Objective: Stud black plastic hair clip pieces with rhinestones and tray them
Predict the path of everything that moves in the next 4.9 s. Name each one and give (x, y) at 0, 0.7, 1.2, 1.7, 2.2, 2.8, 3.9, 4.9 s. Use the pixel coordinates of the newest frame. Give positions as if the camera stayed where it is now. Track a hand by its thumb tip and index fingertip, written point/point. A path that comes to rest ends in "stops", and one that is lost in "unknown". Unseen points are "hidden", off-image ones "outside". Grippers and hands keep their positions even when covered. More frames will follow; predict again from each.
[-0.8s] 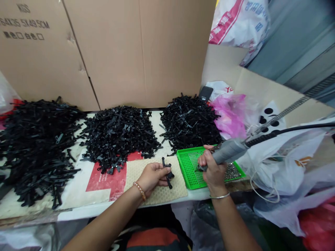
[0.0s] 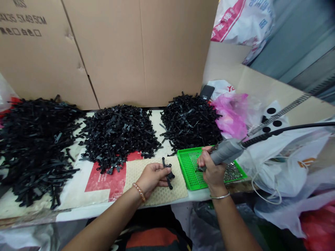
grey electric screwdriver: (224, 153) (210, 151) (208, 151) (206, 154) (204, 156) (200, 158) (227, 154) (205, 144)
left hand: (174, 169)/(168, 172) (174, 173)/(170, 171) stops
right hand: (202, 152)/(204, 151) (186, 153)/(185, 148) (185, 152)/(184, 148) (184, 154)/(183, 150) (182, 157)/(182, 153) (177, 164)/(175, 157) (206, 152)/(207, 150) (182, 145)/(181, 143)

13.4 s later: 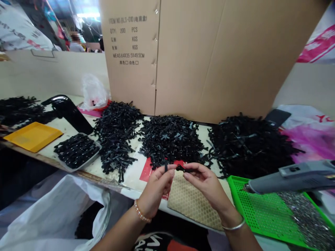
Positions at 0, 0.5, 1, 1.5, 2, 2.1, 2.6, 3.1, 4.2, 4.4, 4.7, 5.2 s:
black plastic strip piece: (166, 167) (168, 171) (175, 175) (172, 174) (175, 177) (175, 179) (183, 184) (186, 190) (185, 178) (189, 181) (189, 186) (184, 188)
black X-shaped plastic piece: (182, 169) (189, 175) (197, 184) stops
black plastic strip piece: hidden hidden hidden hidden hidden hidden (209, 152) (210, 160) (204, 170) (193, 188) (196, 195) (190, 196)
left hand: (174, 170)/(175, 168) (176, 177)/(177, 173) (178, 180)/(179, 180) (172, 178)/(175, 177) (175, 180)/(177, 181) (175, 181)/(177, 182) (183, 189)/(184, 189) (188, 193)/(188, 193) (187, 182)/(187, 181) (192, 186)/(190, 188) (196, 193)/(192, 197) (189, 187)/(189, 194)
right hand: (185, 175)/(185, 168) (190, 179)/(189, 174) (200, 173)/(198, 171) (214, 144)/(211, 144) (213, 145)/(213, 145) (214, 144)/(214, 143) (211, 153)/(210, 152) (211, 161)/(209, 163) (207, 175)/(205, 165) (197, 197)/(195, 192) (199, 201)/(196, 196) (198, 199)/(194, 191)

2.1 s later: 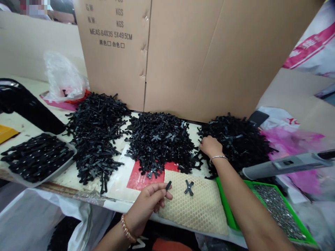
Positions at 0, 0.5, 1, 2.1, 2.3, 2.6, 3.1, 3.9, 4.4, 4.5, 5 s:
black plastic strip piece: (168, 186) (176, 192) (180, 198) (179, 186) (184, 190) (184, 197) (178, 198) (186, 214) (188, 222) (188, 224) (189, 226)
black X-shaped plastic piece: (189, 188) (189, 188) (189, 188) (189, 188) (189, 188) (189, 188) (189, 188) (187, 199) (192, 212) stops
black plastic strip piece: hidden (199, 153) (200, 160) (198, 175) (188, 198) (191, 207) (185, 206) (191, 218) (193, 223) (195, 225) (195, 226)
left hand: (168, 190)/(170, 189) (177, 198)/(177, 195) (182, 203)/(181, 200) (182, 192)/(181, 188) (188, 198)/(185, 197) (192, 205)/(187, 209) (184, 197)/(182, 203) (193, 217)/(191, 232) (196, 223)/(193, 238) (198, 224)/(194, 241) (198, 225)/(194, 229)
right hand: (204, 144)/(204, 143) (201, 153)/(201, 152) (201, 162)/(199, 163) (201, 182)/(199, 170) (192, 209)/(190, 202) (195, 213)/(191, 208) (192, 209)/(188, 200) (193, 205)/(182, 190) (199, 211)/(196, 210) stops

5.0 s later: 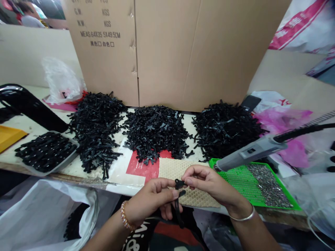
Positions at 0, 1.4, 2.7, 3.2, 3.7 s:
black plastic strip piece: (176, 195) (176, 191) (172, 188) (170, 176) (169, 166)
black X-shaped plastic piece: (180, 185) (178, 172) (174, 168) stops
black plastic strip piece: (181, 194) (174, 177) (169, 172) (174, 174) (179, 175)
left hand: (182, 191)/(182, 197) (179, 181)/(178, 190) (175, 175)/(173, 183) unknown
right hand: (185, 179)/(185, 182) (179, 176)/(178, 166) (176, 173)/(177, 166) unknown

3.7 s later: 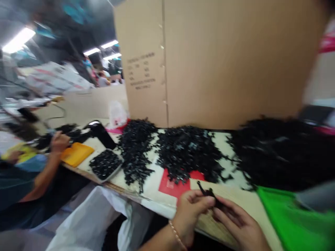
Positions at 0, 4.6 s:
black plastic strip piece: (202, 189) (253, 228)
black X-shaped plastic piece: (210, 194) (251, 214)
black plastic strip piece: (215, 202) (243, 203)
left hand: (217, 202)/(212, 201) (264, 218)/(251, 216)

